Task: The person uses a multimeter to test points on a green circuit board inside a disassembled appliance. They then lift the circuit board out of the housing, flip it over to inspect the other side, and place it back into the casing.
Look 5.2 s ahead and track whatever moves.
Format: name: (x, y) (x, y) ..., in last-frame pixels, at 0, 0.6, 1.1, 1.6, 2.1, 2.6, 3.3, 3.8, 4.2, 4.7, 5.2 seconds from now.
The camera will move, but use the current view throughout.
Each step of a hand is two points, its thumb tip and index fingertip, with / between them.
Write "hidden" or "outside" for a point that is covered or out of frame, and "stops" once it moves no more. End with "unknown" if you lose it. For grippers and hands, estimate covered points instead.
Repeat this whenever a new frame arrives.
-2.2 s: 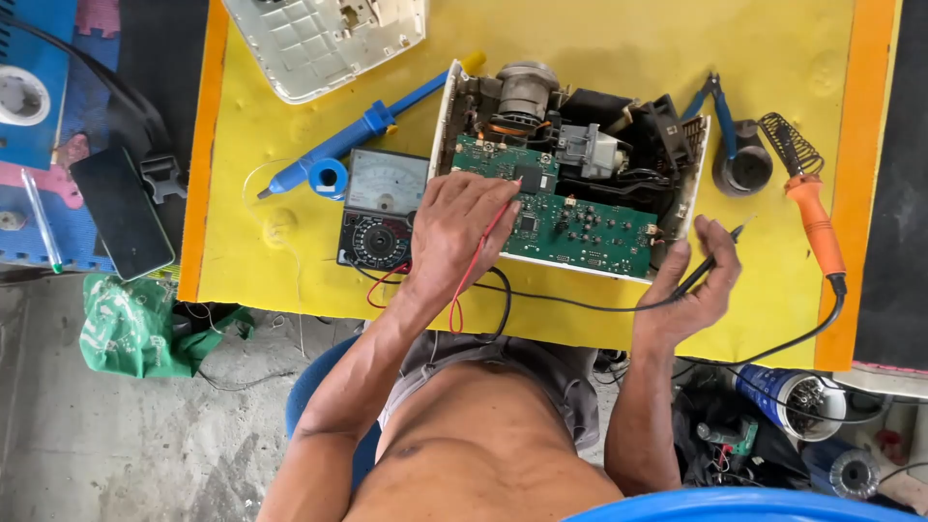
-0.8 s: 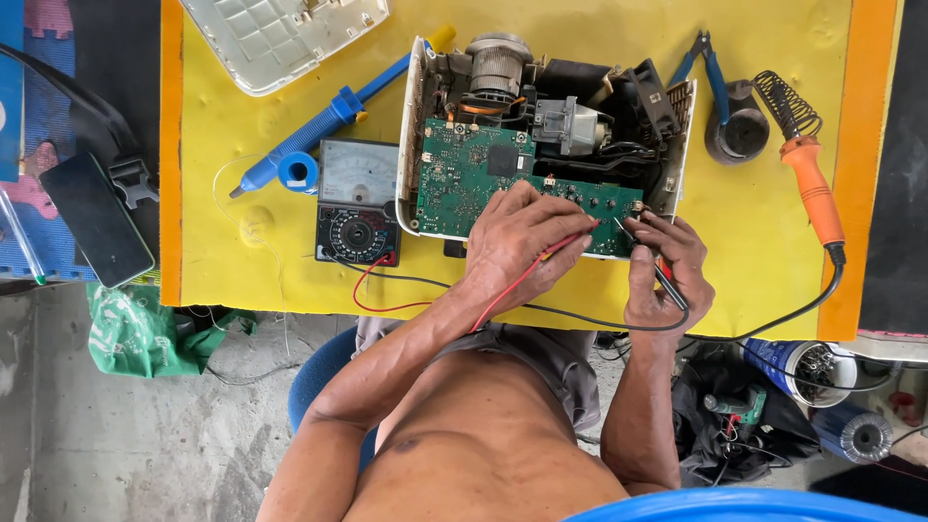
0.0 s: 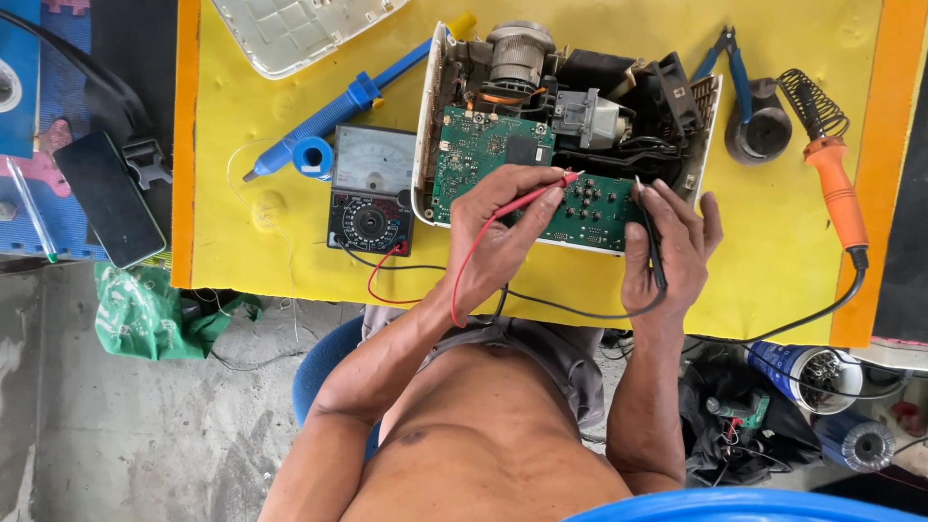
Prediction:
red multimeter probe: (534, 196) (513, 241) (515, 241) (514, 242) (507, 239) (477, 178) (471, 180) (468, 193) (467, 203) stops
black multimeter probe: (651, 236) (620, 269) (615, 273) (616, 271) (672, 272) (656, 212) (632, 212) (594, 264) (556, 236) stops
left hand: (559, 193)/(564, 177) (533, 238)/(541, 229) (535, 238)/(539, 236) (536, 239)/(540, 237) (527, 239)/(535, 234) (493, 174)/(493, 156) (489, 170)/(489, 152) (488, 188)/(488, 176) (488, 197)/(490, 186) stops
right hand: (629, 222)/(644, 193) (593, 253)/(600, 238) (584, 256)/(586, 249) (588, 253)/(585, 245) (661, 250)/(668, 229) (638, 193)/(652, 181) (618, 186)/(617, 181) (570, 237)/(577, 212) (524, 207)/(536, 193) (518, 209)/(528, 201) (518, 205)/(528, 197)

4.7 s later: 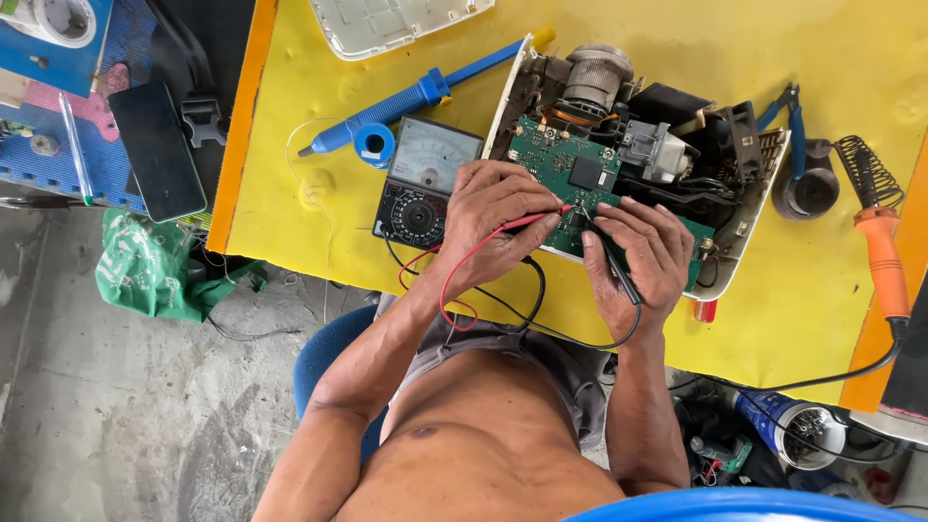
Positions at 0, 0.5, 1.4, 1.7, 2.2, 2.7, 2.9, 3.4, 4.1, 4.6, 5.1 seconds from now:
left hand: (559, 212)/(563, 207) (562, 211)/(565, 207) (562, 212)/(565, 206) (562, 213)/(565, 206) (558, 212)/(562, 206) (559, 209)/(562, 205) (556, 210)/(560, 203) (558, 211)/(562, 206) (549, 200)/(554, 198) (550, 189)/(553, 182) (549, 191)/(551, 181)
right hand: (583, 230)/(594, 223) (583, 226)/(594, 219) (584, 225)/(597, 218) (585, 225)/(596, 218) (585, 222)/(596, 215) (585, 218)/(594, 213) (583, 220)/(595, 215) (603, 232)/(612, 227) (584, 219)/(594, 214) stops

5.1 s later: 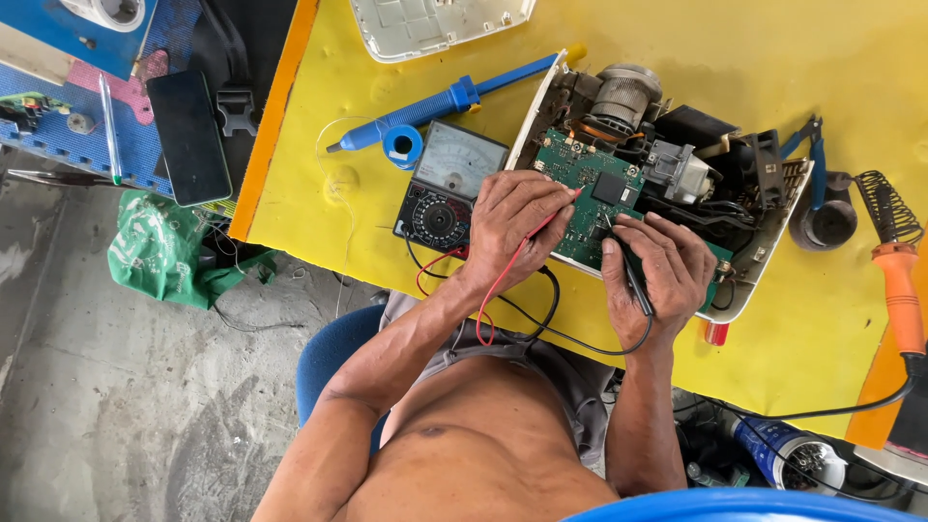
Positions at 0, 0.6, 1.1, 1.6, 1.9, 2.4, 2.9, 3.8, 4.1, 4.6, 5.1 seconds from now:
black multimeter probe: (629, 271) (630, 270) (629, 224) (638, 219) (636, 218) (627, 209) (620, 200) (619, 200) (628, 204) stops
right hand: (606, 236)/(614, 232) (604, 237)/(613, 233) (596, 194)/(600, 187) (604, 184)/(603, 187) (604, 185)/(600, 185) (591, 181)/(590, 184) (588, 166)/(585, 168) (582, 166)/(581, 164) (589, 174)/(589, 177) stops

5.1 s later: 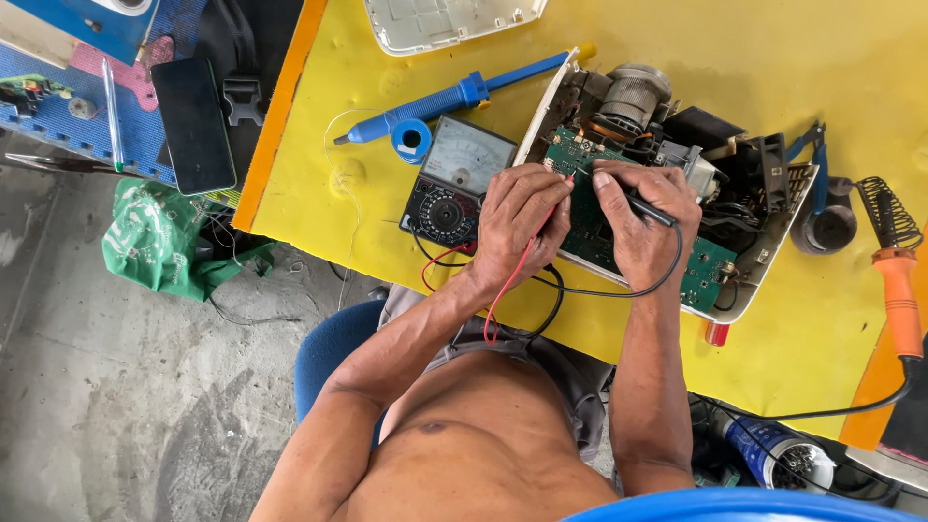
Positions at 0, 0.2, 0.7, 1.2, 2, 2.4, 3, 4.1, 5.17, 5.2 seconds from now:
black multimeter probe: (638, 203) (656, 210) (721, 298) (709, 294) (716, 293) (718, 291) (716, 289) (703, 296) (688, 284) (688, 284)
right hand: (601, 167)/(596, 169) (615, 177)/(614, 178) (708, 269)/(725, 265) (688, 261)/(702, 260) (699, 261)/(715, 258) (693, 259)/(701, 258) (691, 256)/(699, 259) (679, 261)/(686, 259) (664, 256)/(667, 251) (663, 256)/(667, 251)

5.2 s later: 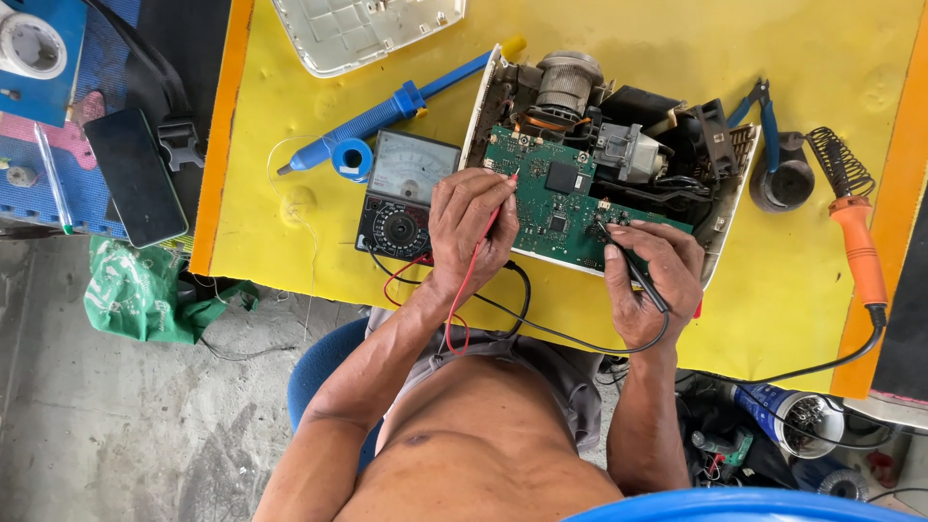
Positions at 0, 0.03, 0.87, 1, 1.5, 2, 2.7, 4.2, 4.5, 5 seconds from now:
black multimeter probe: (637, 270) (636, 270) (635, 272) (634, 271) (636, 273) (635, 276) (631, 274) (653, 241) (654, 236) (645, 219)
right hand: (609, 245)/(612, 239) (608, 245)/(612, 239) (611, 245)/(614, 241) (611, 245)/(613, 241) (610, 246)/(611, 239) (610, 245)/(614, 240) (608, 245)/(610, 240) (610, 219)/(626, 223) (607, 215)/(623, 222) (609, 207)/(626, 215)

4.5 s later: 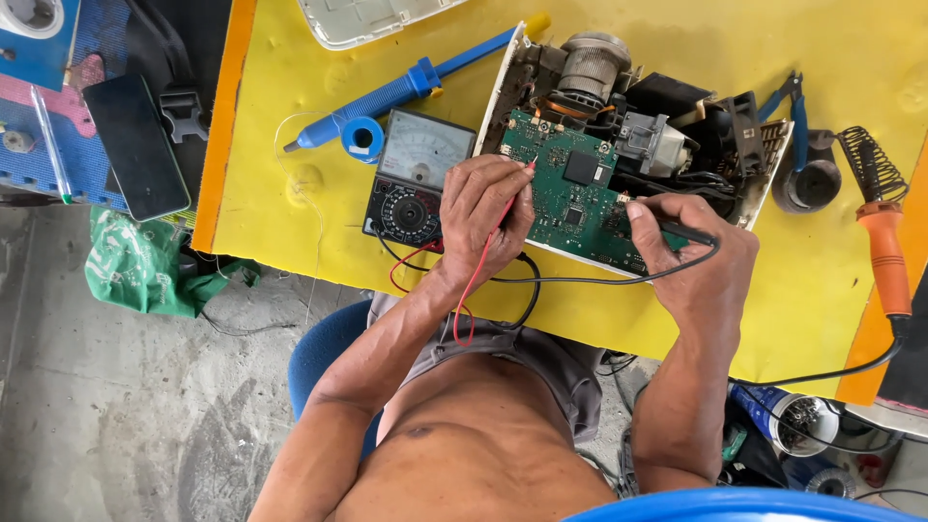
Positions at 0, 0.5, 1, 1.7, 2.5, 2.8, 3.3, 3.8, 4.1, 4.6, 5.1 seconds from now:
red multimeter probe: (515, 196) (514, 197) (515, 197) (517, 195) (511, 198) (511, 221) (515, 223) (516, 219) (515, 220) (512, 219) (508, 225)
black multimeter probe: (679, 229) (669, 211) (667, 203) (617, 278) (593, 287) (572, 282) (574, 283) (575, 282) (580, 281) stops
left hand: (528, 186)/(535, 174) (530, 182)/(534, 175) (530, 182)/(533, 175) (530, 184)/(537, 172) (529, 186)/(538, 176) (535, 213)/(540, 217) (539, 215)/(541, 222) (540, 210)/(540, 218) (539, 212)/(540, 216) (536, 213)/(537, 220) (535, 220)/(533, 225)
right hand: (631, 205)/(646, 212) (631, 197)/(648, 205) (627, 194)/(649, 201) (593, 250)/(599, 245) (571, 255)/(570, 248) (555, 254)/(558, 247) (558, 250)/(562, 246) (564, 247)/(567, 244) stops

